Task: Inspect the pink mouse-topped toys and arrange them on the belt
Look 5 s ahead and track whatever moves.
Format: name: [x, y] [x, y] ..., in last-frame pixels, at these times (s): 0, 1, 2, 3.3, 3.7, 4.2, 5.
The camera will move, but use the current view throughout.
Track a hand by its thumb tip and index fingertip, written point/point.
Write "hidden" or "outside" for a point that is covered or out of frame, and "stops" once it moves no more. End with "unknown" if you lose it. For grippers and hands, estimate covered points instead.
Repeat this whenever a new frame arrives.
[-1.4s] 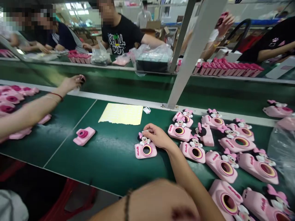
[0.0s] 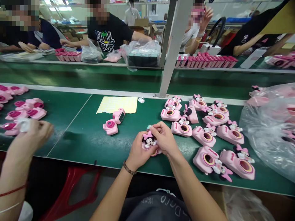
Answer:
pink mouse-topped camera case: [150, 144] [149, 143] [152, 144] [132, 146] [133, 146] [144, 141] [143, 142]
small pink toy camera: [119, 115] [119, 115] [119, 115] [119, 115] [127, 119] [150, 148] [147, 147]
small pale green eraser block: [149, 127] [151, 132] [157, 130] stops
left hand: [156, 147]/[149, 137] [155, 146]/[151, 134] [157, 145]/[149, 132] [138, 157]/[129, 139] [137, 155]/[129, 138] [146, 155]/[142, 139] [146, 161]/[142, 140]
right hand: [150, 127]/[153, 129] [151, 131]/[151, 131] [161, 128]/[157, 126] [128, 117]/[115, 113] [131, 122]/[132, 121] [153, 150]/[155, 153] [142, 148]/[151, 150]

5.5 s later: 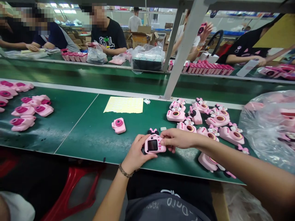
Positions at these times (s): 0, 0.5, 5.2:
left hand: [156, 156]/[152, 137] [161, 159]/[155, 138] [149, 143]/[147, 150]
right hand: [159, 144]/[164, 146] [166, 153]/[163, 142] unknown

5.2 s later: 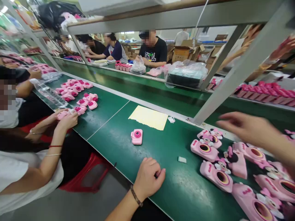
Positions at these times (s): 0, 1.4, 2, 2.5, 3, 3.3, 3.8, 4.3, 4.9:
pink mouse-topped camera case: [204, 149] [154, 170] [155, 167] [163, 162] [162, 161] [166, 166] [169, 167] [172, 171] [181, 164]
small pink toy camera: [137, 136] [137, 136] [167, 163] [163, 171] [162, 169] [163, 175] [164, 173] [165, 175] [171, 167]
left hand: [162, 168]/[158, 176] [155, 180]/[150, 159] [153, 178]/[152, 159] [160, 178]/[162, 161] [161, 177]/[161, 160] [159, 180]/[162, 162] [169, 188]/[165, 158] [167, 189]/[167, 163] [177, 175]/[173, 157]

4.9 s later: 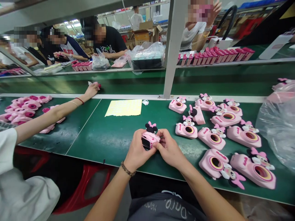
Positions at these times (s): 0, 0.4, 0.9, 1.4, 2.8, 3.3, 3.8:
pink mouse-topped camera case: [151, 134] [142, 134] [145, 117] [147, 109] [209, 67] [203, 78] [214, 70]
small pink toy camera: [149, 141] [149, 140] [155, 134] [161, 128] hidden hidden hidden

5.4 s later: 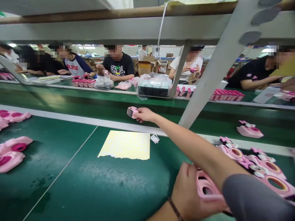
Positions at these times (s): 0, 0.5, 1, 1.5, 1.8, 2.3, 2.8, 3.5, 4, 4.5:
pink mouse-topped camera case: [208, 187] [200, 175] [215, 178] [230, 194] [236, 192] [239, 196] [244, 197] [237, 193] outside [218, 128]
small pink toy camera: [133, 112] [245, 195] [251, 219] outside outside outside outside outside outside hidden
left hand: [230, 209]/[203, 169] [217, 194]/[199, 159] [233, 217]/[211, 165] outside/[216, 177] outside/[216, 172] outside/[225, 184] outside/[224, 181] [223, 205]/[221, 176] outside/[236, 195] [239, 220]/[229, 195]
right hand: [133, 116]/[135, 117] [240, 178]/[241, 194] [245, 203]/[258, 220] outside/[233, 185] [250, 220]/[250, 198] [242, 217]/[250, 206] [249, 217]/[249, 195] outside/[230, 185] [294, 220]/[251, 191] [214, 139]/[213, 127]

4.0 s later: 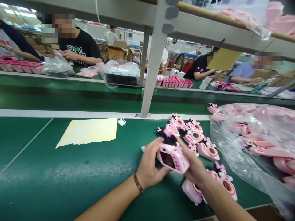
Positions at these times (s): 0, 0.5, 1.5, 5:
pink mouse-topped camera case: [172, 149] [164, 105] [186, 106] [186, 106]
pink mouse-topped camera case: [171, 130] [171, 130] [177, 130] [127, 174]
pink mouse-topped camera case: [189, 158] [189, 158] [189, 158] [193, 152]
left hand: [171, 166]/[162, 142] [166, 158]/[162, 145] [169, 159]/[167, 142] [142, 176]/[119, 158]
right hand: [183, 144]/[171, 138] [163, 114]/[164, 106] [177, 136]/[174, 131] [211, 148]/[206, 164]

